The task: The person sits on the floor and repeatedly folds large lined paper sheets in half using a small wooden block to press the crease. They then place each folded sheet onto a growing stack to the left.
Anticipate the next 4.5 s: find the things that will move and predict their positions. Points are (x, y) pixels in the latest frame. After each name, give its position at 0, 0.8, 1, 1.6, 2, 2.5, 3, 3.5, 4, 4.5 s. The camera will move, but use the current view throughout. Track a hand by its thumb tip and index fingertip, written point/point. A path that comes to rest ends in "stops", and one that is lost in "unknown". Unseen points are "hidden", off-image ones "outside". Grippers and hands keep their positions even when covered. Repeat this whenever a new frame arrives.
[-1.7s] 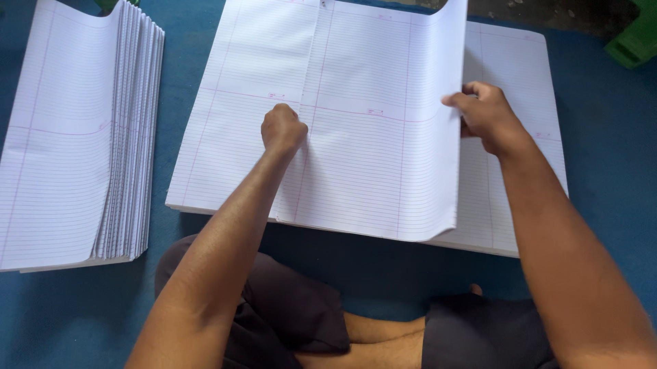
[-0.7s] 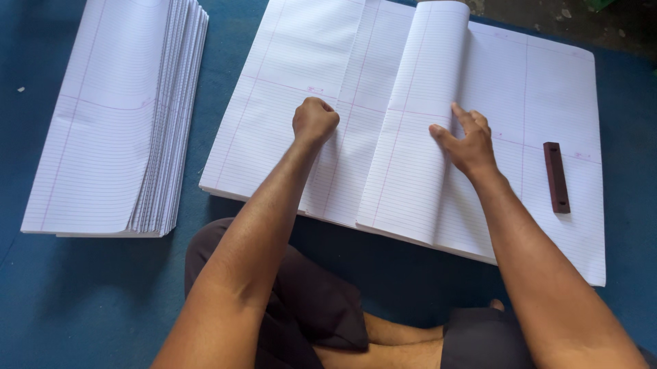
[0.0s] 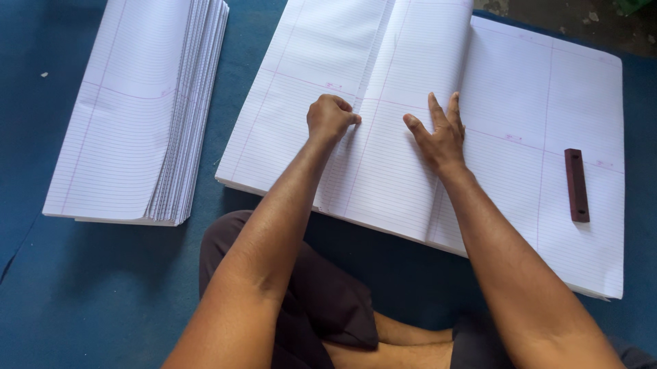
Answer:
dark wooden block: (577, 186) (577, 186) (577, 186) (577, 186) (577, 186) (572, 179) (450, 117) (436, 139) (452, 81) (459, 34)
left hand: (360, 118)/(350, 112) (354, 119)/(350, 114) (354, 119)/(349, 114) (350, 110)/(355, 103) (363, 115)/(368, 115) (381, 141)/(399, 106) (380, 142)/(388, 102) (380, 142)/(394, 91) (381, 140)/(393, 93) (380, 135)/(395, 87)
right hand: (404, 116)/(432, 96) (389, 122)/(419, 101) (386, 127)/(418, 101) (392, 121)/(423, 97) (505, 143)/(529, 123) (563, 192)/(573, 172) (455, 139)/(443, 119) (442, 159)/(427, 150) (452, 99)/(446, 96) (459, 47)/(458, 45)

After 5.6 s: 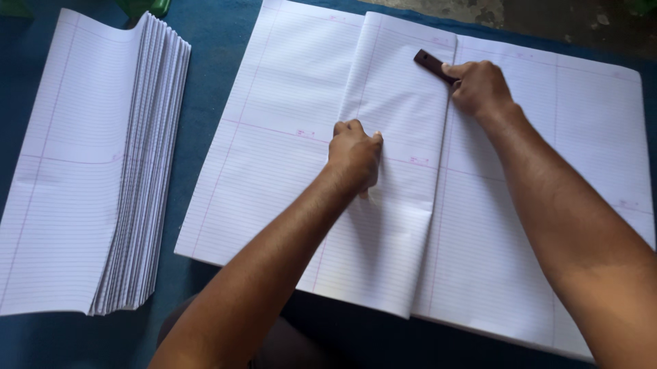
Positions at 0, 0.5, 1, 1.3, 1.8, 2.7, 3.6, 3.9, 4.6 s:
lined paper sheets: (392, 157) (393, 160) (388, 165) (388, 166) (390, 168) (395, 167) (395, 170) (383, 167) (433, 150)
dark wooden block: (441, 70) (427, 157) (413, 260) (398, 314) (395, 363) outside hidden hidden outside
left hand: (359, 190)/(375, 134) (363, 198)/(377, 141) (362, 200)/(370, 157) (363, 184)/(370, 162) (366, 189)/(376, 180) (374, 191)/(388, 177) (443, 214)/(409, 174) (428, 179)/(425, 174) (425, 99)/(429, 83)
right hand: (454, 90)/(446, 70) (440, 169)/(426, 149) (433, 256)/(413, 241) (425, 306)/(400, 289) (428, 350)/(400, 335) outside outside (622, 244)/(626, 222) (467, 163)/(443, 165)

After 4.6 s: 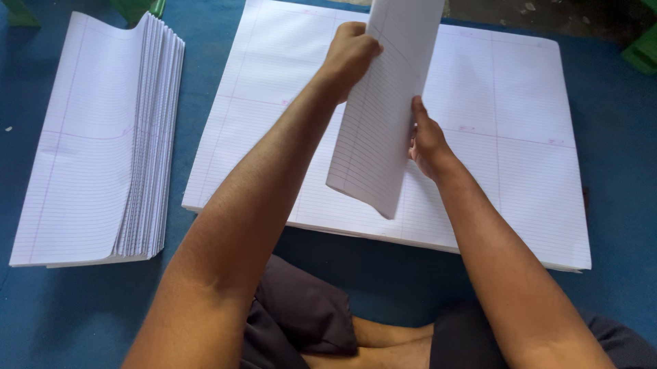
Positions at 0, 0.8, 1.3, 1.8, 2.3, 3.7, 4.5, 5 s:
lined paper sheets: (388, 92) (352, 112) (236, 95) (80, 127) (78, 145) (95, 157) stops
left hand: (376, 48)/(380, 40) (321, 110)/(312, 103) (203, 80)/(197, 69) (41, 120)/(34, 112) (41, 136)/(20, 129) (146, 113)/(126, 91) (348, 158)/(350, 141) (405, 174)/(405, 161)
right hand: (415, 100)/(402, 114) (374, 128)/(386, 121) (262, 113)/(280, 95) (115, 149)/(136, 117) (106, 166)/(128, 137) (166, 136)/(172, 108) (381, 159)/(381, 154) (463, 180)/(461, 175)

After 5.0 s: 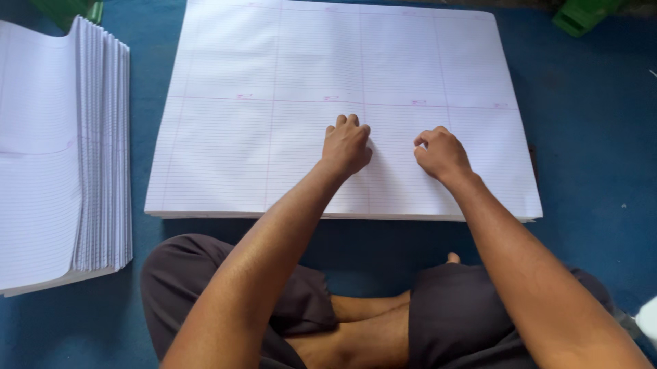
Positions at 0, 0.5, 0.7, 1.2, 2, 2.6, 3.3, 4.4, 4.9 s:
left hand: (364, 151)/(364, 139) (400, 164)/(403, 146) (399, 163)/(403, 146) (401, 160)/(406, 151) (522, 165)/(507, 149) (504, 111)/(489, 118) (477, 83)/(467, 91) (500, 95)/(474, 70) (515, 94)/(495, 90)
right hand: (419, 150)/(417, 146) (501, 163)/(499, 154) (518, 174)/(527, 165) (529, 184)/(537, 181) (545, 204)/(546, 221) (529, 201)/(535, 210) (522, 211)/(532, 216) stops

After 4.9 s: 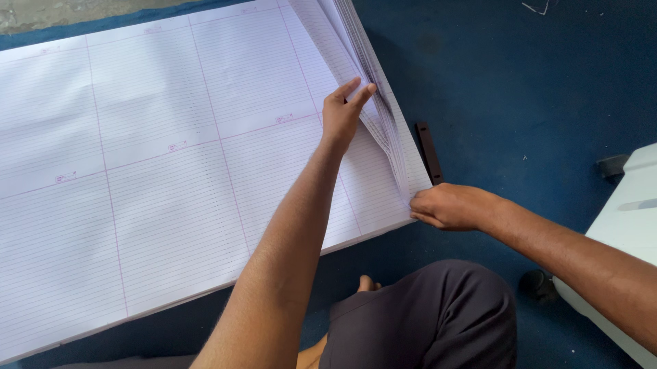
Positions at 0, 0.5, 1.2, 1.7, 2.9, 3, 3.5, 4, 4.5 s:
left hand: (373, 87)/(359, 81) (369, 88)/(358, 80) (370, 89)/(358, 80) (364, 95)/(362, 76) (359, 90)/(359, 99) (359, 90)/(360, 99) (352, 78)/(328, 64) (385, 119)/(391, 121) (399, 226)/(425, 245)
right hand: (412, 217)/(424, 218) (411, 217)/(424, 218) (411, 217)/(424, 218) (411, 217)/(423, 218) (386, 127)/(397, 145) (387, 120)/(391, 142) (407, 147)/(407, 146) (408, 155)/(409, 144) (414, 157)/(410, 144)

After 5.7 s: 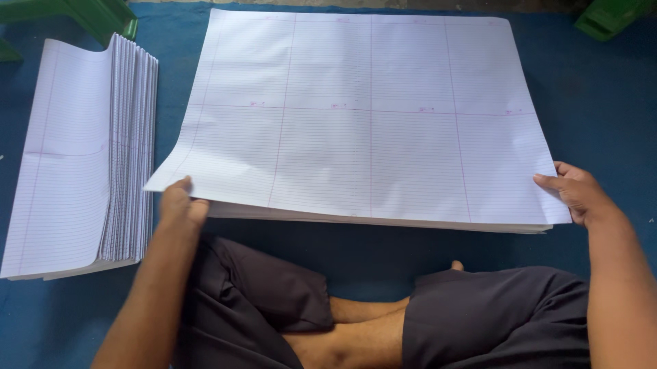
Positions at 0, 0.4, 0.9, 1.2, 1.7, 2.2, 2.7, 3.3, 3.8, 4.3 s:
lined paper sheets: (368, 111) (363, 109) (362, 107) (363, 107) (368, 107) (416, 109) (388, 107) (372, 101) (343, 104) (342, 102)
left hand: (188, 173)/(189, 170) (161, 167)/(175, 173) (188, 115)/(187, 122) (193, 114)/(189, 117) (192, 111)/(191, 119) (237, 119)/(235, 125) (247, 120)/(246, 124) (248, 121)/(239, 111) (284, 110)/(277, 119) (267, 111)/(267, 112)
right hand: (536, 177)/(538, 170) (534, 168)/(537, 167) (533, 114)/(536, 125) (522, 120)/(537, 122) (541, 134)/(543, 143) (579, 106)/(580, 112) (444, 79)/(452, 79) (332, 125)/(335, 129) (284, 131)/(288, 135) (313, 113)/(321, 114)

